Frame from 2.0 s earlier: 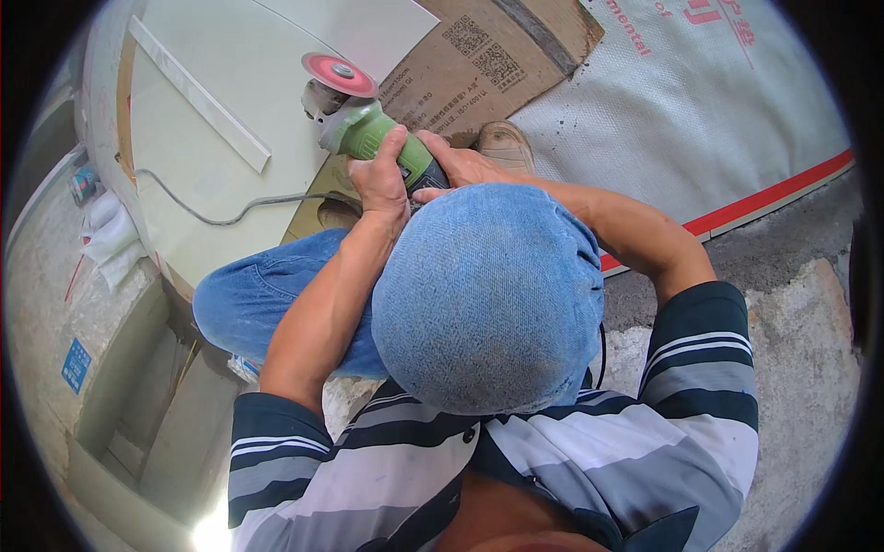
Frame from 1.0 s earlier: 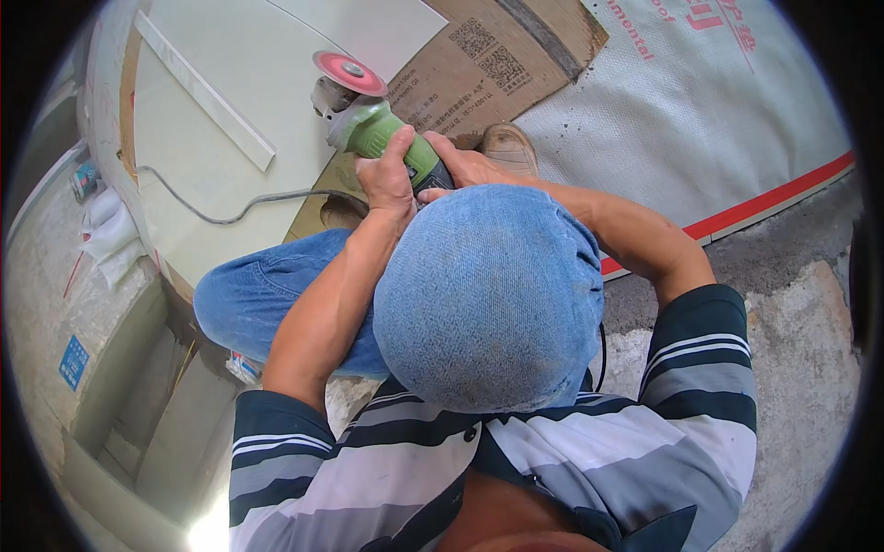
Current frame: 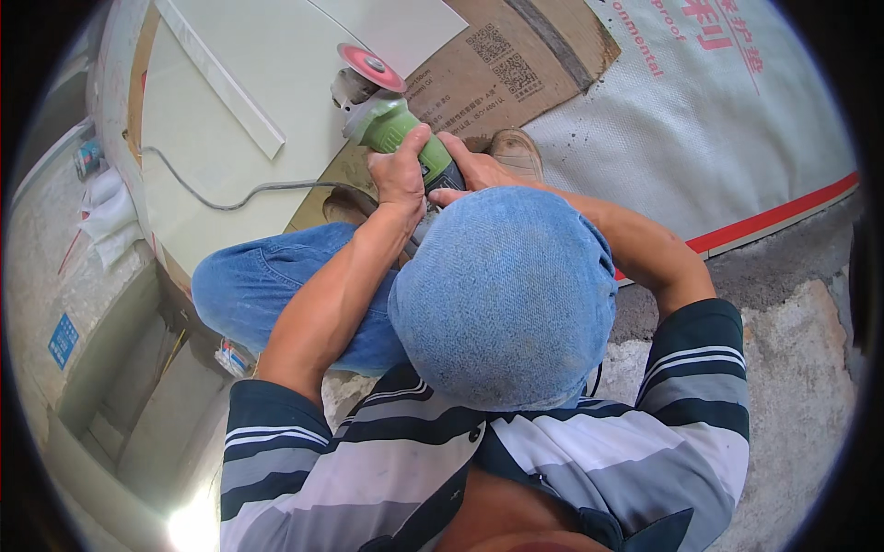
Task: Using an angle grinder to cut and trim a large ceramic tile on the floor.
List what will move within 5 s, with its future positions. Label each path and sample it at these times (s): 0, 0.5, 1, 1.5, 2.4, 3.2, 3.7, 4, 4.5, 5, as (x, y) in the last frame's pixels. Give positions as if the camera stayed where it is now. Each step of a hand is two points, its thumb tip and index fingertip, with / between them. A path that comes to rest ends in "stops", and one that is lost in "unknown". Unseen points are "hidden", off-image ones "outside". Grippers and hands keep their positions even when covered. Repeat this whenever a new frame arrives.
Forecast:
green angle grinder: (394, 128) (394, 129) (387, 128) (293, 105) (253, 31) outside outside outside outside (259, 5)
left hand: (424, 129)/(402, 125) (425, 128)/(402, 123) (418, 125)/(394, 119) (306, 90)/(306, 90) (268, 13)/(270, 17) outside outside outside outside outside
right hand: (438, 200)/(436, 141) (440, 200)/(440, 140) (434, 199)/(433, 131) outside (304, 66)/(319, 21) (253, 29)/outside (251, 26)/outside (251, 26)/outside (259, 31)/outside (281, 47)/(303, 10)

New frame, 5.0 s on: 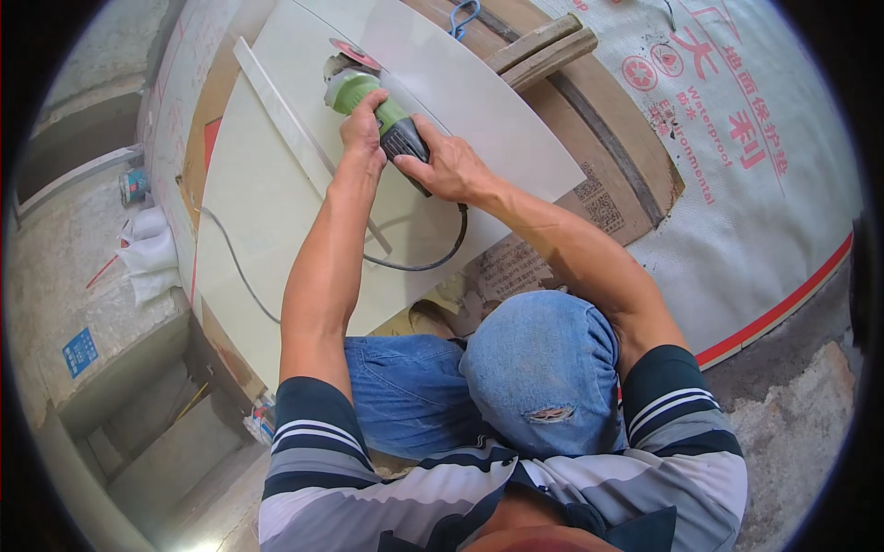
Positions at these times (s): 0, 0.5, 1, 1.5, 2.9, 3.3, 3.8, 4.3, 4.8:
green angle grinder: (370, 101) (355, 84) (356, 87) (376, 106) (394, 128) (396, 133) (402, 140) (407, 145) (415, 153)
left hand: (383, 91)/(380, 93) (365, 71)/(363, 76) (371, 76)/(371, 81) (390, 96)/(389, 100) (405, 117)/(403, 119) (409, 122)/(408, 123) (415, 128)/(412, 128) (420, 133)/(418, 135) (428, 143)/(424, 144)
right hand: (401, 160)/(417, 120) (378, 132)/(394, 111) (384, 139)/(399, 116) (411, 165)/(421, 130) (428, 196)/(437, 155) (432, 203)/(441, 164) (438, 212)/(447, 168) (444, 218)/(453, 177) (453, 230)/(460, 183)

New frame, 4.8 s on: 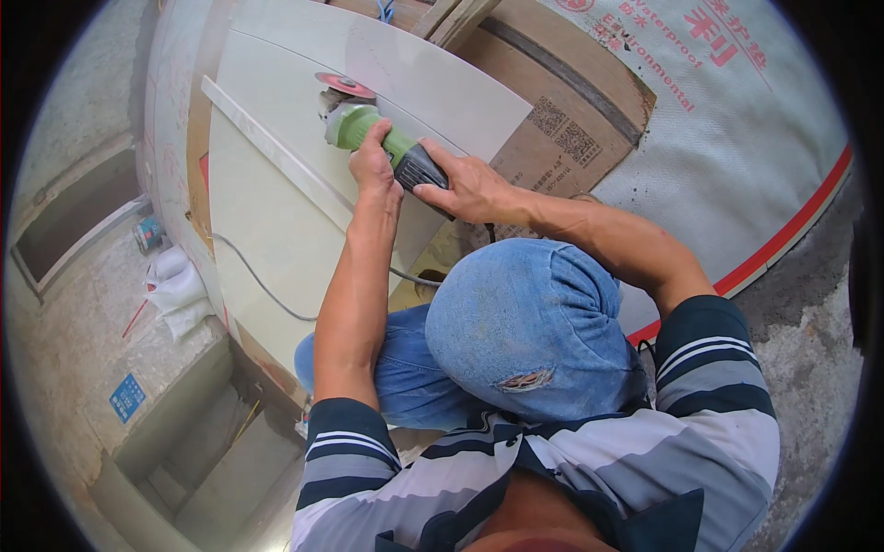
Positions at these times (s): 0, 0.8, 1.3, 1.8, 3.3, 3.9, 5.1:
green angle grinder: (373, 132) (382, 140) (387, 144) (391, 148) (409, 157) (412, 160) (425, 170)
left hand: (385, 121)/(384, 122) (395, 128)/(394, 130) (401, 132)/(400, 133) (406, 135)/(404, 137) (424, 147)/(420, 147) (429, 150)/(424, 152) (441, 159)/(435, 162)
right hand: (421, 192)/(421, 148) (433, 202)/(436, 152) (440, 206)/(441, 155) (446, 211)/(447, 160) (464, 223)/(464, 166) (470, 230)/(470, 173) (482, 242)/(481, 178)

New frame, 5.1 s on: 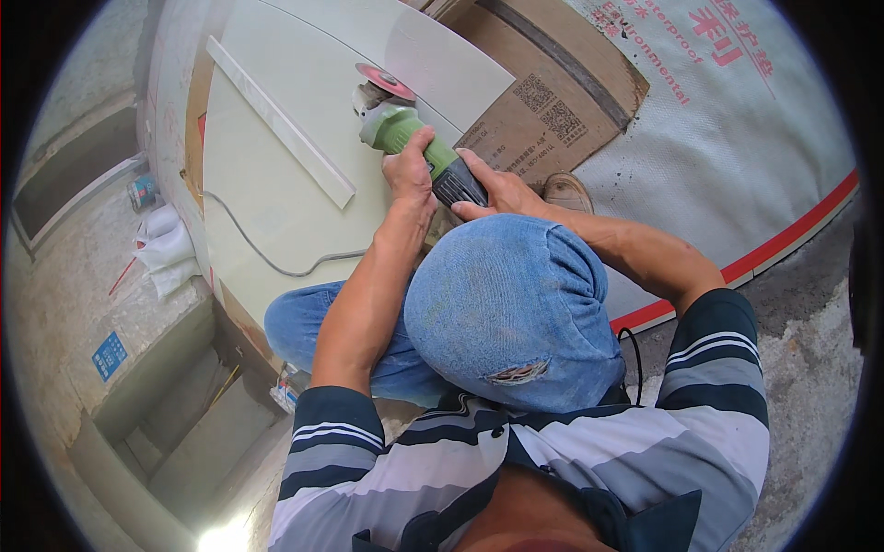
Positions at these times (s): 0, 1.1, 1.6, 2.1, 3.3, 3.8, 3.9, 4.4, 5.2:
green angle grinder: (409, 137) (422, 147) (386, 143) (351, 143) (398, 136) (427, 149) (430, 151) (437, 155) (459, 178)
wide cream tile offcut: hidden (408, 41) (408, 41) (406, 43) (467, 23) stops
left hand: (426, 128)/(421, 131) (440, 140)/(432, 141) (406, 131)/(396, 129) (355, 129)/(360, 128) (426, 129)/(408, 124) (449, 142)/(431, 141) (449, 144)/(432, 142) (452, 150)/(437, 151) (477, 169)/(461, 169)
right hand: (457, 211)/(464, 150) (472, 221)/(471, 159) (458, 215)/(445, 145) (444, 49)/(478, 56) (457, 211)/(450, 136) (476, 226)/(475, 156) (478, 224)/(476, 160) (484, 225)/(480, 170) (503, 242)/(500, 198)

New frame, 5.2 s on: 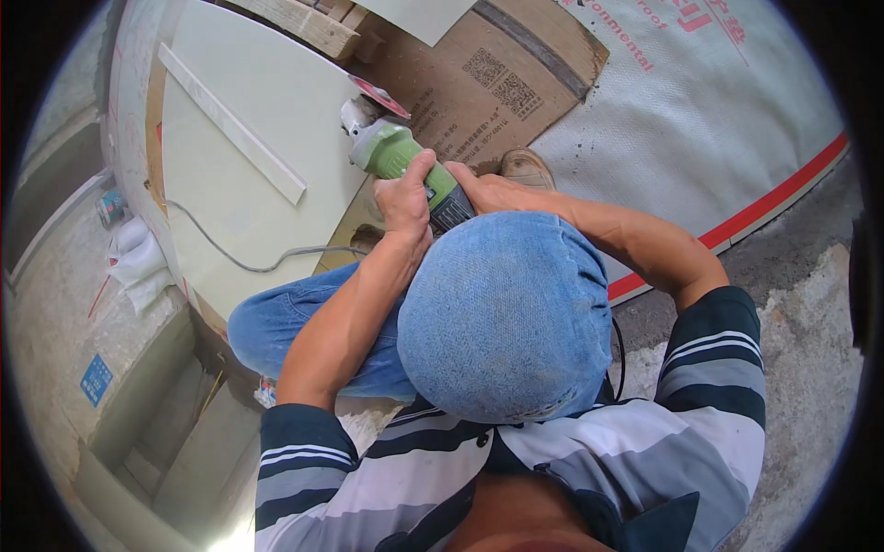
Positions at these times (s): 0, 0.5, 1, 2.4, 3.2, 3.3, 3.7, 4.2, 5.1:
green angle grinder: (405, 161) (407, 137) (356, 20) (628, 0) outside outside stops
narrow white tile strip: (228, 124) (228, 124) (228, 124) (231, 115) (266, 9) outside outside outside (221, 23)
black power cord: (262, 270) (262, 270) (262, 270) (262, 270) (262, 270) (262, 270) (262, 270) (262, 270) (147, 112)
left hand: (427, 151)/(412, 152) (425, 133)/(410, 137) outside (265, 128)/(263, 143) outside/(269, 7) outside outside (286, 90)/(276, 100) (157, 84)/(172, 87)
right hand: (458, 225)/(454, 179) (455, 232)/(442, 147) (450, 139)/(433, 69) (591, 50)/(631, 40) (521, 0)/outside outside outside outside (342, 100)/(354, 91)

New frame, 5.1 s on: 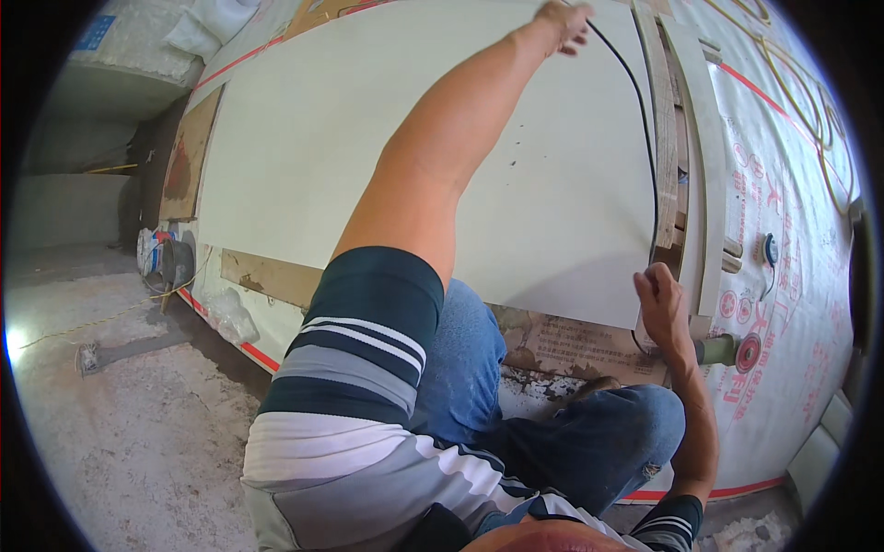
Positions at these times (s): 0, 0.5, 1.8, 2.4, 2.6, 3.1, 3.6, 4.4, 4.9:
large cream ceramic tile: (414, 152) (477, 155) (442, 173) (445, 166) (443, 171) (443, 161) (393, 155) (372, 202) (347, 175)
black power cord: (608, 44) (610, 79) (610, 79) (682, 138) (630, 58) (584, 28) (527, 1) stops
left hand: (586, 18)/(579, 35) (438, 275)/(426, 282) (371, 302)/(393, 312) (370, 310)/(393, 322) (370, 312)/(393, 324) (371, 313)/(391, 313) (340, 287)/(352, 290) (355, 317)/(363, 327) (295, 338)/(306, 346)
right hand: (639, 278)/(645, 283) (631, 271)/(648, 270) (652, 147)/(660, 129) (693, 85)/(696, 89) (659, 82)/(656, 77) (620, 52)/(638, 43) (605, 240)/(631, 238) (610, 334)/(644, 317) (625, 372)/(658, 367)

